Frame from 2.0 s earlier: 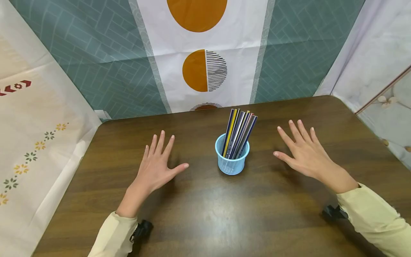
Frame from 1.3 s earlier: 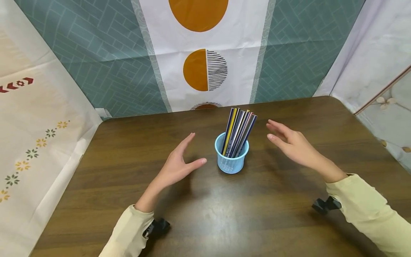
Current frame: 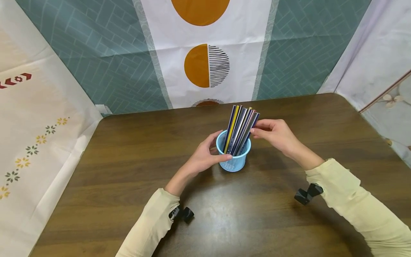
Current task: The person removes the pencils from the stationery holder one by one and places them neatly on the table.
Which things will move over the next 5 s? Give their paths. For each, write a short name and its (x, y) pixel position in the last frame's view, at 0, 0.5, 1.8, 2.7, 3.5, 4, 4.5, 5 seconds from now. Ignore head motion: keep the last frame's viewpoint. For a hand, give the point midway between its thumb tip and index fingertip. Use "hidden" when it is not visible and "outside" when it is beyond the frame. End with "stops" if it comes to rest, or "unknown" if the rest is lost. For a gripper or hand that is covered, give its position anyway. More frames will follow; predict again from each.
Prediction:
dark blue striped pencil: (247, 136) (246, 135) (253, 125) (252, 117) (263, 109) (266, 117) (271, 127) (270, 135)
right hand: (249, 129) (248, 128) (257, 116) (256, 103) (264, 94) (265, 102) (267, 108) (263, 117)

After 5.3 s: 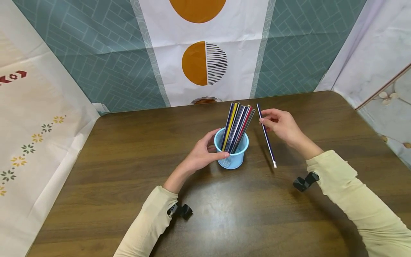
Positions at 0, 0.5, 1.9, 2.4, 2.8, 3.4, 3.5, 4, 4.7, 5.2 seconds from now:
dark blue striped pencil: (266, 136) (265, 139) (256, 149) stops
right hand: (259, 117) (257, 122) (250, 133) (251, 133) (251, 132) (253, 131) (254, 130) (254, 126) (247, 131) (243, 132)

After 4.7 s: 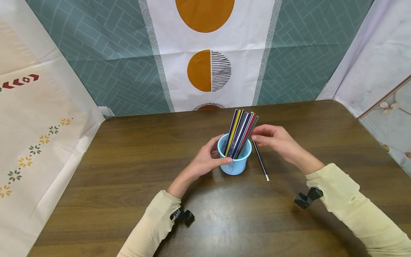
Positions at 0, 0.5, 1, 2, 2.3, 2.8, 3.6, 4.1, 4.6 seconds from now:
black striped pencil: (248, 137) (247, 137) (247, 137) (250, 137) (251, 135) (249, 135) (259, 124) (265, 119) (268, 121)
right hand: (250, 136) (247, 136) (247, 136) (250, 134) (251, 133) (250, 132) (262, 118) (266, 111) (269, 111)

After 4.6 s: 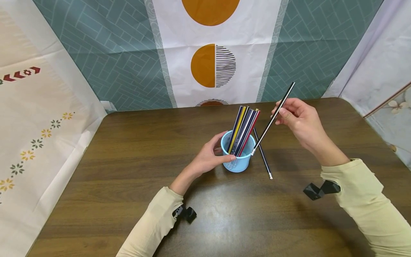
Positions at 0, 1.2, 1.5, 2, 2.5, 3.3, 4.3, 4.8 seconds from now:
black striped pencil: (273, 119) (271, 133) (272, 135) (273, 139) (274, 142) (272, 147) (268, 150) (268, 151)
right hand: (276, 109) (268, 120) (268, 122) (269, 124) (269, 128) (265, 134) (262, 138) (261, 138)

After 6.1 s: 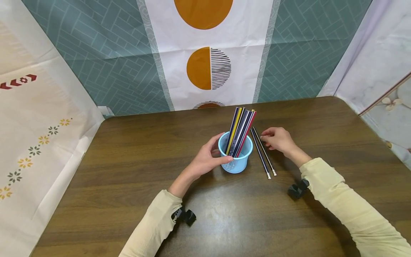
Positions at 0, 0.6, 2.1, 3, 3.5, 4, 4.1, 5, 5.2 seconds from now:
right hand: (260, 137) (262, 133) (248, 129) (246, 130) (248, 128) (251, 125) stops

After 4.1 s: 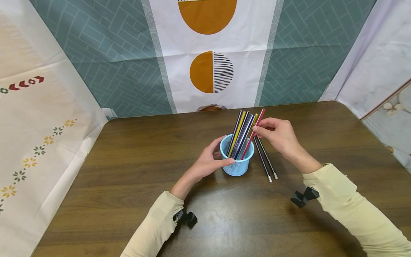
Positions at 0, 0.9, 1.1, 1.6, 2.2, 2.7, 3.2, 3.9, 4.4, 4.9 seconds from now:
red pencil: (253, 134) (254, 132) (254, 131) (254, 130) (257, 122) (262, 116) (267, 114) (268, 123) (269, 131) (271, 137)
right hand: (253, 128) (253, 126) (253, 125) (252, 122) (256, 112) (262, 105) (266, 103) (265, 109) (264, 116) (265, 122)

